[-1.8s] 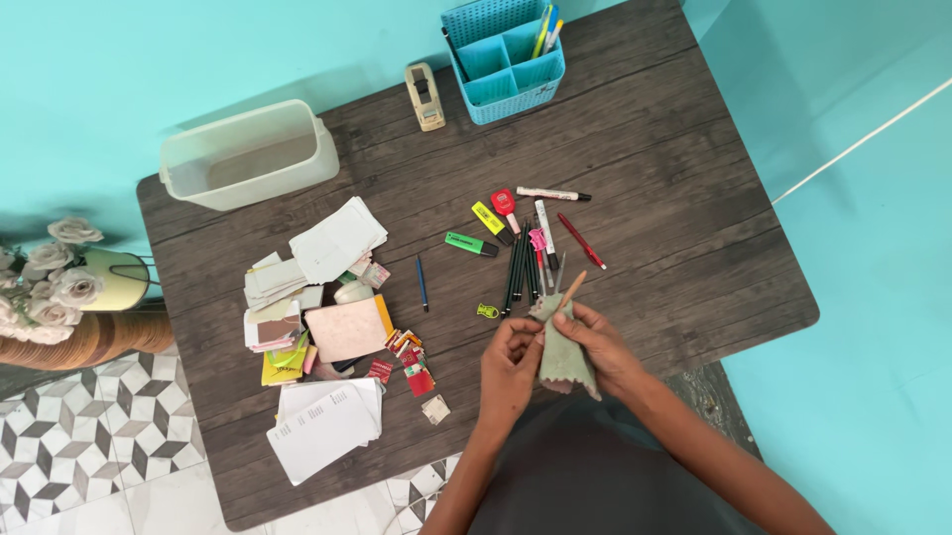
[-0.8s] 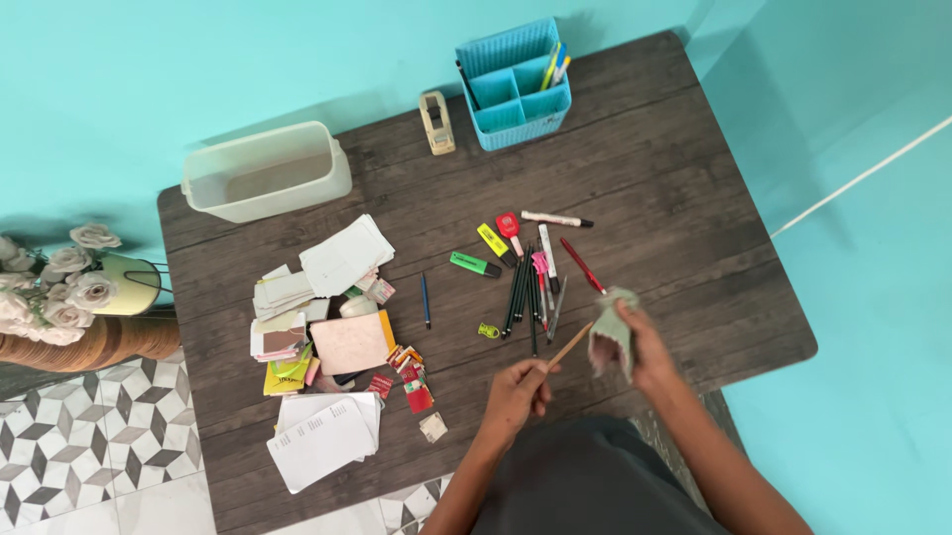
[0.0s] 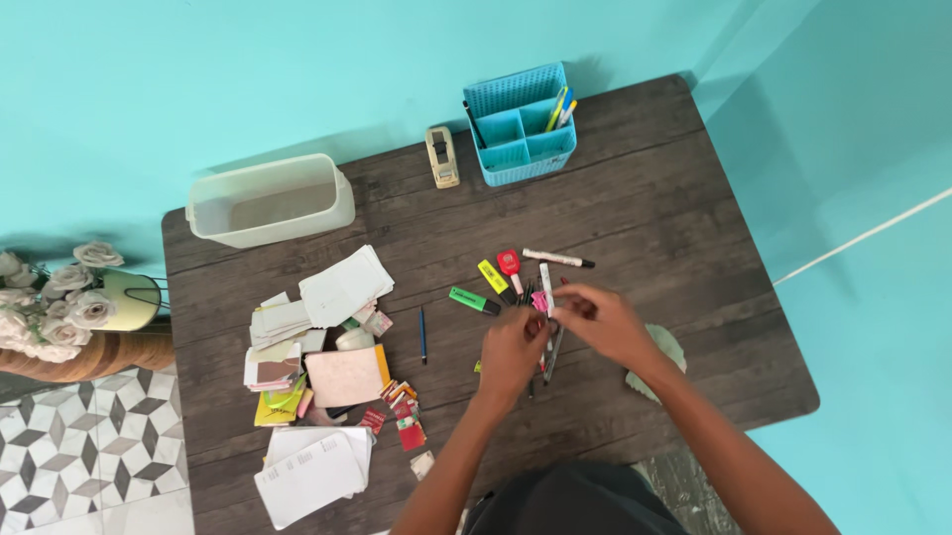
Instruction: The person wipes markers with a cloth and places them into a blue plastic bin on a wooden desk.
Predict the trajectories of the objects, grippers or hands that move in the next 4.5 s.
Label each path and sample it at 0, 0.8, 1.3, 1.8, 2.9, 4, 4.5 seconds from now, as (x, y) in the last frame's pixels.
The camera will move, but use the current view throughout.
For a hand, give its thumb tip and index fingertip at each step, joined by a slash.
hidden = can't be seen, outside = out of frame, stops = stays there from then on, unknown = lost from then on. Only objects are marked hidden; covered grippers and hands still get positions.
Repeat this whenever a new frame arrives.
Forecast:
pale green cloth: (659, 360) (659, 360) (659, 360) (659, 360) (624, 402) (589, 412) (580, 413)
tan wooden pencil: (547, 308) (494, 114) (480, 119) stops
left hand: (548, 324)/(538, 321) (500, 168)/(482, 150) (504, 154)/(488, 143) (502, 199)/(489, 181) (512, 353)/(497, 343) (503, 351)/(491, 343) (430, 342)/(415, 346)
right hand: (557, 315)/(556, 297) (492, 106)/(493, 99) (479, 123)/(478, 109) (512, 145)/(507, 128) (615, 378)/(622, 367) (582, 395)/(587, 383) (579, 395)/(576, 384)

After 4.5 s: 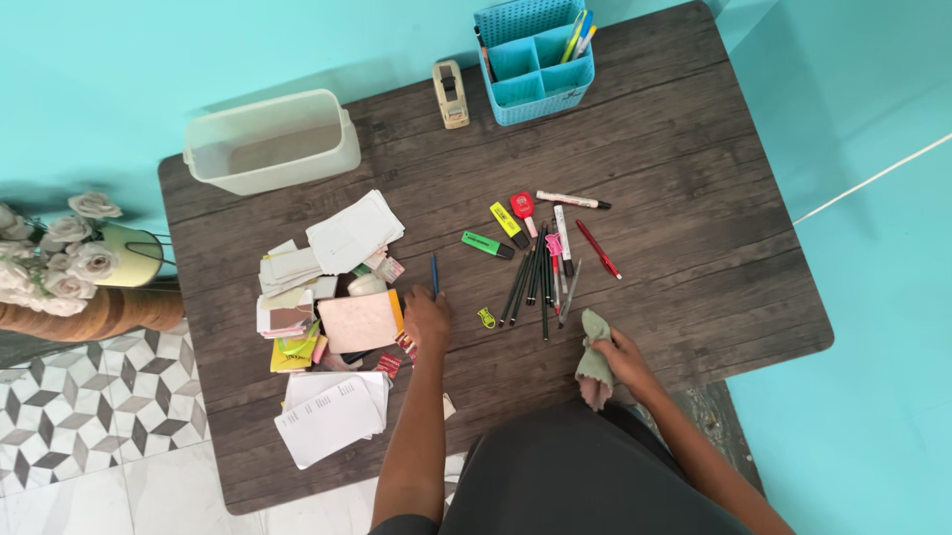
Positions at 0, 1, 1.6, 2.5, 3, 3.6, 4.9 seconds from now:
pale green cloth: (593, 360) (586, 355) (571, 319) (623, 355) (590, 322) (586, 372) (587, 358)
blue pencil: (434, 275) (476, 275) (549, 326) (593, 326) (567, 329) (599, 313) (587, 315)
left hand: (443, 294)/(428, 298) (478, 299)/(471, 303) (543, 335)/(547, 322) (569, 344)/(575, 348) (559, 335)/(558, 328) (567, 343)/(569, 336) (559, 350)/(565, 352)
right hand: (594, 342)/(589, 332) (584, 340)/(585, 319) (579, 327)/(557, 295) (628, 308)/(614, 298) (591, 338)/(578, 302) (585, 331)/(570, 325) (581, 327)/(567, 327)

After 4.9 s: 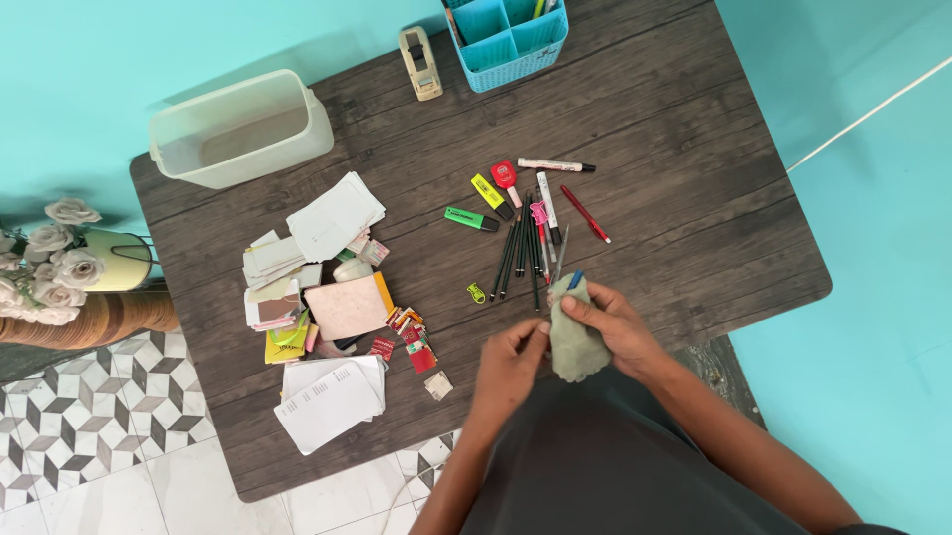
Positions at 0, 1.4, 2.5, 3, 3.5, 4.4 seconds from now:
pale green cloth: (574, 333) (601, 304) (633, 278) (639, 262) (654, 267) (654, 267)
blue pencil: (571, 288) (572, 297) (583, 289) (571, 260) (549, 141) (461, 11)
left hand: (546, 326)/(554, 327) (556, 323)/(557, 312) (551, 312)/(561, 312) (545, 292)/(554, 286) (527, 175)/(534, 171) (488, 70)/(475, 64)
right hand: (567, 301)/(554, 302) (606, 262)/(594, 259) (656, 233)/(640, 234) (637, 253)/(657, 220) (566, 130)/(563, 119) (464, 35)/(460, 24)

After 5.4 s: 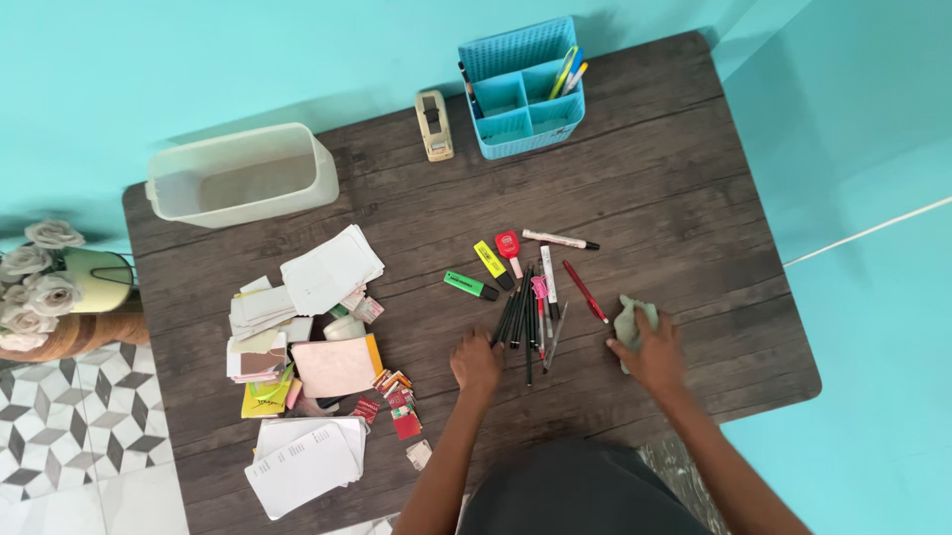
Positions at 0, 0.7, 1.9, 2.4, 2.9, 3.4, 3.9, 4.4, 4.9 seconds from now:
pale green cloth: (632, 325) (611, 371) (522, 375) (566, 422) (626, 380) (606, 386) (563, 374) (564, 428) (561, 430)
dark green pencil: (503, 317) hidden (542, 348) (545, 373) (565, 400) (564, 400) (541, 406) (549, 371) (546, 392)
left hand: (501, 345)/(487, 339) (502, 352)/(491, 352) (507, 397)/(516, 387) (519, 408)/(535, 406) (526, 426)/(545, 424) (531, 429)/(549, 419) (515, 425)/(531, 407) (532, 416)/(525, 405) (520, 408)/(516, 384)
right hand: (612, 344)/(638, 309) (622, 368)/(618, 352) (539, 410)/(506, 379) (567, 386)/(546, 375) (637, 346)/(613, 339) (618, 350)/(598, 342) (568, 414)/(545, 378) (557, 388)/(540, 379) (543, 401)/(529, 399)

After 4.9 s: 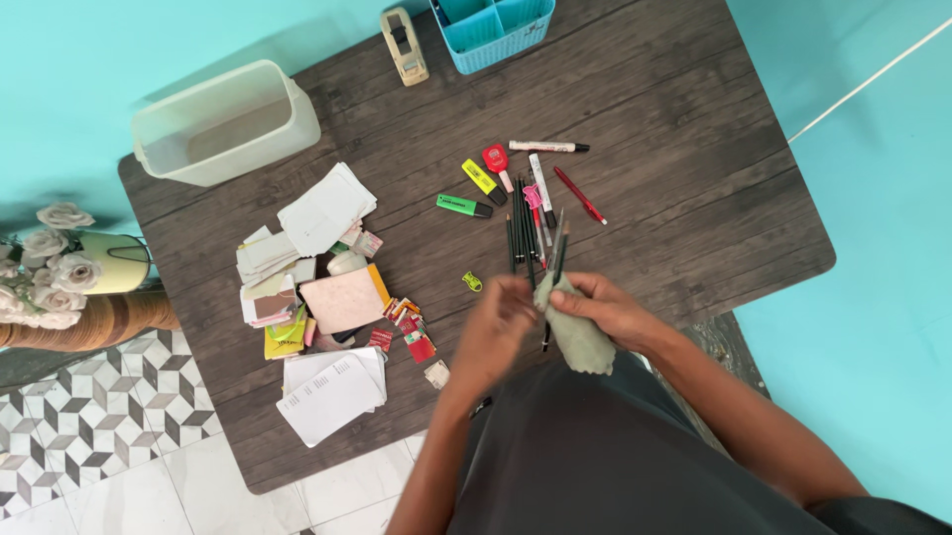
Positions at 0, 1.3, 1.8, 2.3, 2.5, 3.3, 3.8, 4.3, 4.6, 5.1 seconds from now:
pale green cloth: (577, 330) (561, 320) (605, 250) (587, 263) (615, 239) (661, 252) stops
dark green pencil: (555, 285) (564, 250) (555, 273) (546, 297) (547, 284) (558, 199) (499, 38) outside outside outside
left hand: (531, 307)/(525, 285) (530, 301)/(527, 298) (517, 315)/(531, 304) (512, 316)/(525, 310) (505, 310)/(518, 304) (520, 235)/(536, 229) (482, 111)/(478, 103) (471, 53)/(455, 42) (466, 41)/(452, 29) (459, 42)/(443, 30)
right hand: (554, 297)/(541, 301) (550, 278)/(536, 280) (596, 247)/(602, 219) (592, 286)/(577, 266) (609, 255)/(606, 235) (592, 161)/(575, 169) outside outside outside outside

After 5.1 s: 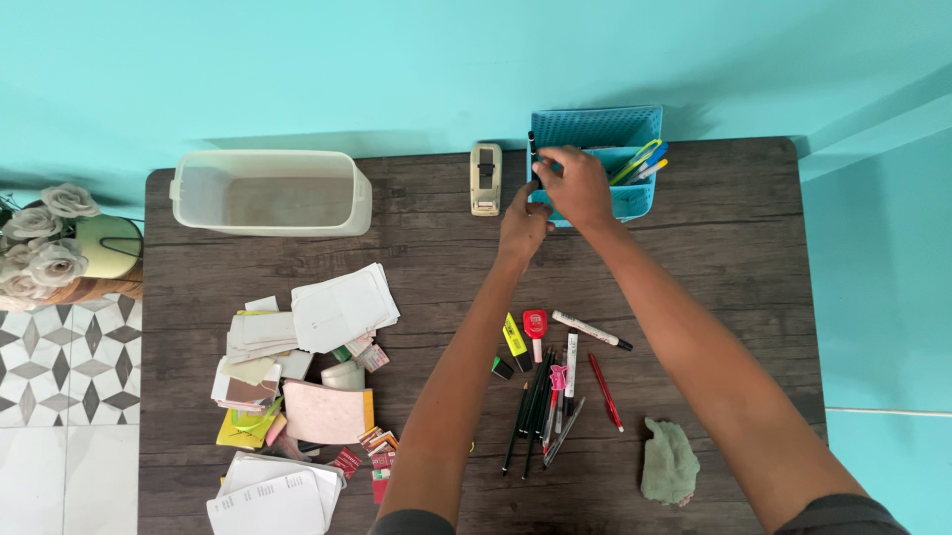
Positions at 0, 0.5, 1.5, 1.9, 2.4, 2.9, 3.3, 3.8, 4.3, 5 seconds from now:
pale green cloth: (669, 462) (669, 462) (626, 470) (544, 491) (604, 474) outside (651, 486) (565, 533) outside outside
dark green pencil: (515, 429) (515, 429) (524, 428) (560, 464) (539, 533) outside outside outside outside outside
left hand: (547, 210)/(535, 184) (530, 377)/(526, 358) (518, 456)/(503, 448) (521, 497)/(533, 490) outside outside outside outside outside (445, 514)/(462, 505)
right hand: (534, 168)/(539, 154) (641, 383)/(646, 365) (625, 489)/(639, 466) outside/(541, 520) (604, 504)/(607, 468) outside/(552, 528) (687, 509)/(643, 489) outside/(551, 532) outside outside

